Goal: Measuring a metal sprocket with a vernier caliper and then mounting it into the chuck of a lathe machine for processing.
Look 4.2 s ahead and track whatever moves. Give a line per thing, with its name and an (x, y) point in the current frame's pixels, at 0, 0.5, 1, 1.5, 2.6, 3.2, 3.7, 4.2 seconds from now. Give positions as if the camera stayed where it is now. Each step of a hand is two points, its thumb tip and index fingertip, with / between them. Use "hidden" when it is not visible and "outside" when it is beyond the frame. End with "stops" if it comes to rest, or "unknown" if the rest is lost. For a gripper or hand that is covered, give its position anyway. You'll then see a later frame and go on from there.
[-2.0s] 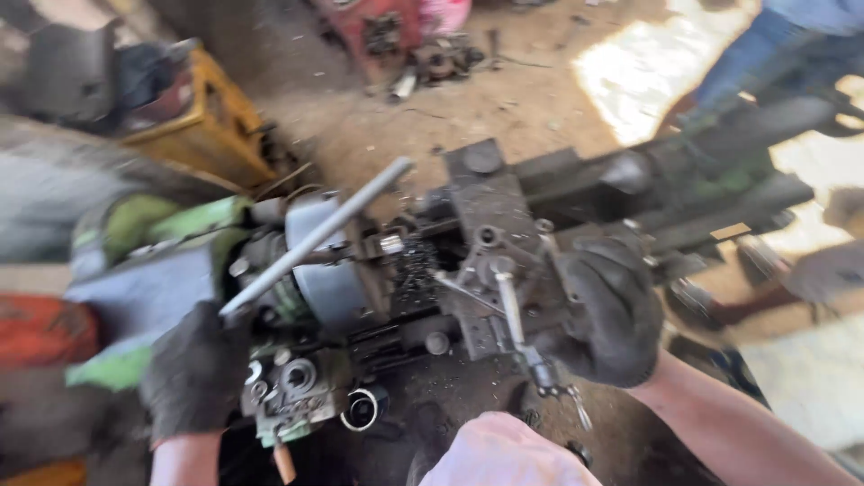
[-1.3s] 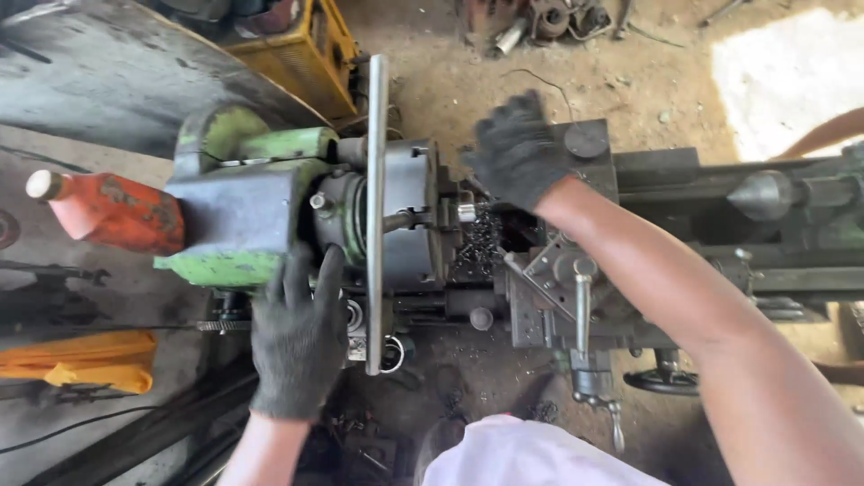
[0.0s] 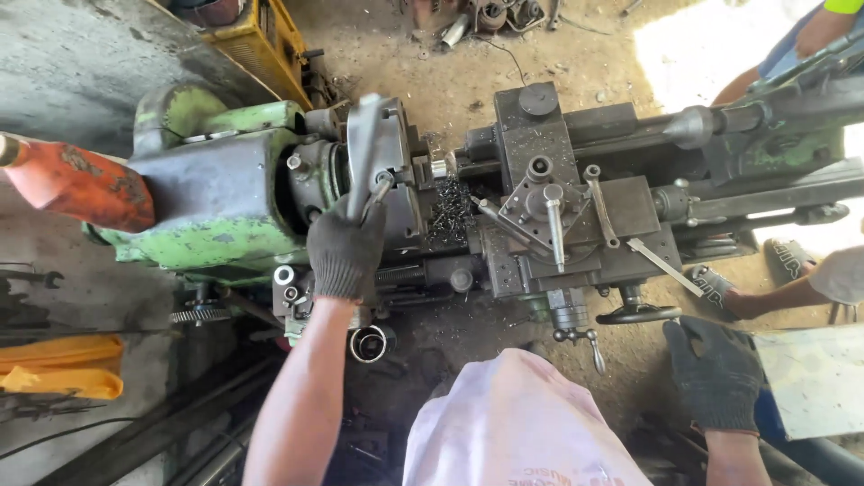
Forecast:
T-handle chuck key with long steel bar: (362, 162) (416, 260) (360, 104) (329, 81) (368, 104) stops
small metal sprocket with shiny hub: (440, 166) (440, 166) (440, 166) (440, 166) (505, 201) (574, 277) (584, 284) (581, 301)
round steel lathe chuck: (387, 175) (387, 175) (387, 175) (367, 172) (383, 175) stops
left hand: (380, 204)/(375, 201) (403, 238)/(428, 216) (345, 120)/(317, 90) (315, 105)/(290, 103) (474, 234)/(471, 213) (559, 291)/(565, 297) (544, 275)/(542, 290) (471, 284)/(466, 269)
right hand: (673, 320)/(679, 323) (662, 354)/(675, 352) (475, 276)/(503, 241) (443, 15)/(464, 17) (527, 179)/(496, 180) (574, 269)/(565, 251) (562, 298)/(579, 254) (558, 302)/(551, 276)

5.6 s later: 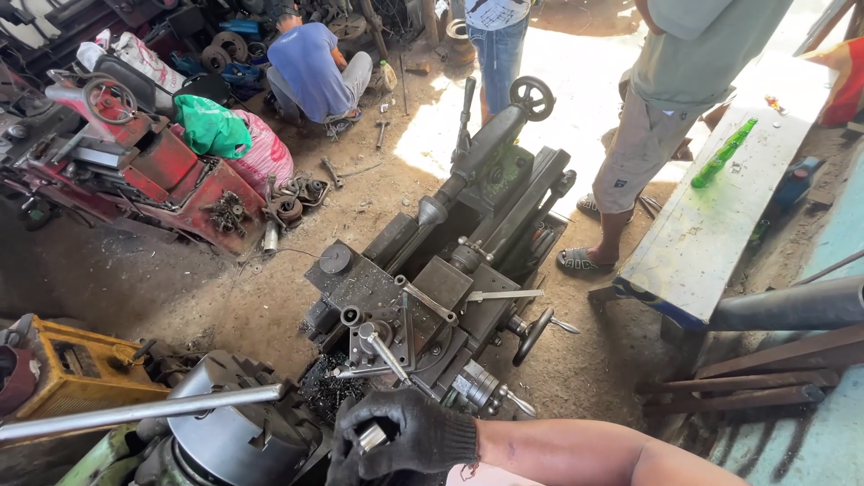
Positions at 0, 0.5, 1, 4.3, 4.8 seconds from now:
steel vernier caliper: (505, 294) (505, 294) (505, 294) (517, 356) (452, 407)
right hand: (361, 466)/(350, 435) (354, 468)/(335, 423) (357, 480)/(339, 424) (516, 369)/(533, 352) (452, 412)/(485, 397)

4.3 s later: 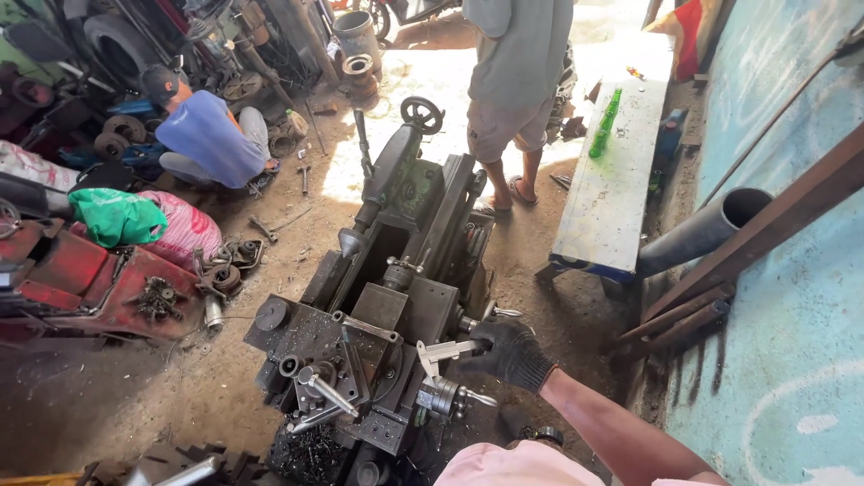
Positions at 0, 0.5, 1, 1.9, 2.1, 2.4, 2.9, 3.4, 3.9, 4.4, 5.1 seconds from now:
steel vernier caliper: (448, 351) (381, 422) outside outside outside outside outside outside outside outside outside
right hand: (454, 363)/(467, 344) (395, 424)/(425, 399) outside/(365, 445) (366, 473)/(350, 450) outside/(348, 442) outside/(350, 451) outside/(338, 449) outside/(335, 463) outside/(327, 475) outside/(338, 473) outside/(347, 460)

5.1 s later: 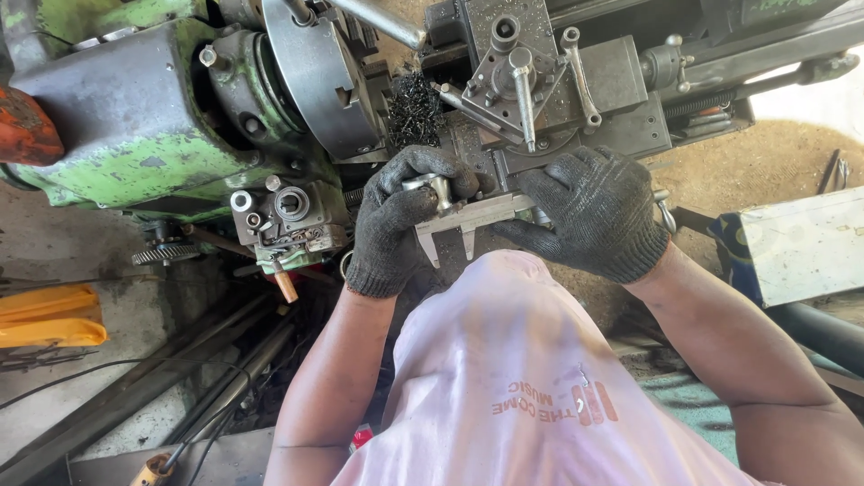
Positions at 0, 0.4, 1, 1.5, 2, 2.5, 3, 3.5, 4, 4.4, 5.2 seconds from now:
left hand: (440, 197)/(462, 163) (446, 192)/(465, 158) (437, 179)/(456, 149) (431, 181)/(449, 152) (429, 179)/(449, 152) (427, 179)/(448, 153) (432, 207)/(454, 168) (432, 182)/(461, 162) (422, 176)/(453, 151) (420, 171)/(451, 148) (416, 163)/(427, 161)

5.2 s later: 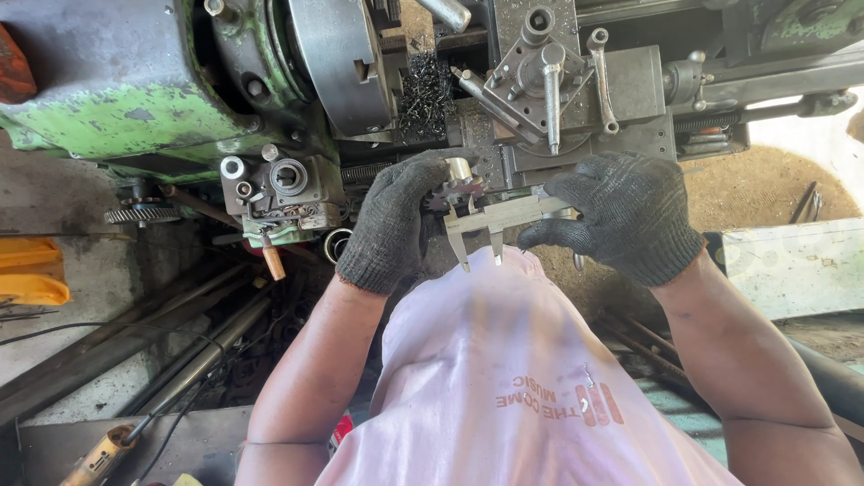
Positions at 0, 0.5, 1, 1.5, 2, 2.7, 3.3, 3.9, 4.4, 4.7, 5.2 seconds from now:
left hand: (448, 158)/(457, 157) (457, 162)/(464, 161) (452, 164)/(461, 158) (460, 184)/(465, 148) (453, 183)/(462, 153) (455, 186)/(462, 154) (458, 190)/(465, 156) (466, 195)/(471, 158) (459, 185)/(465, 151) stops
right hand: (519, 238)/(551, 188) (513, 232)/(544, 183) (512, 224)/(535, 185) (513, 221)/(541, 183) (525, 221)/(551, 185) (521, 222)/(549, 185) (525, 224)/(552, 190) (521, 221)/(551, 186) (522, 218)/(553, 185) stops

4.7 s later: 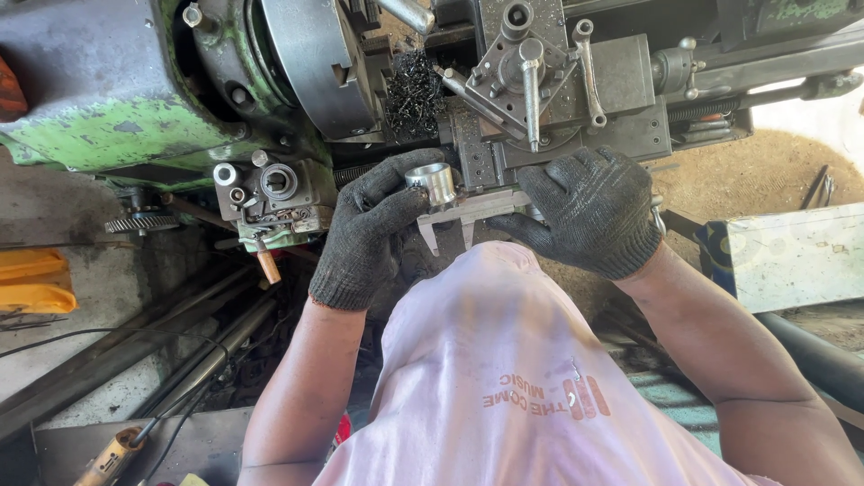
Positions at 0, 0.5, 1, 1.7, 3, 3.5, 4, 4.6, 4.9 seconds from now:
small metal sprocket with shiny hub: (432, 186) (434, 184) (399, 193) hidden hidden hidden hidden hidden hidden
steel vernier caliper: (482, 207) (482, 205) (477, 235) (497, 110) (691, 70) (655, 53) (652, 60) (647, 70) (630, 93)
left hand: (433, 196)/(442, 156) (430, 191)/(439, 152) (387, 194)/(396, 172) (384, 270)/(394, 280) (363, 354)/(389, 362) (368, 369)/(381, 371) outside (301, 476)/(281, 481) unknown
right hand: (497, 216)/(527, 181) (497, 212)/(524, 174) (479, 240)/(512, 202) (490, 123)/(518, 114) (702, 113)/(705, 124) (657, 94)/(671, 83) (580, 88)/(581, 83) (635, 115)/(658, 92) (693, 202)/(754, 174)

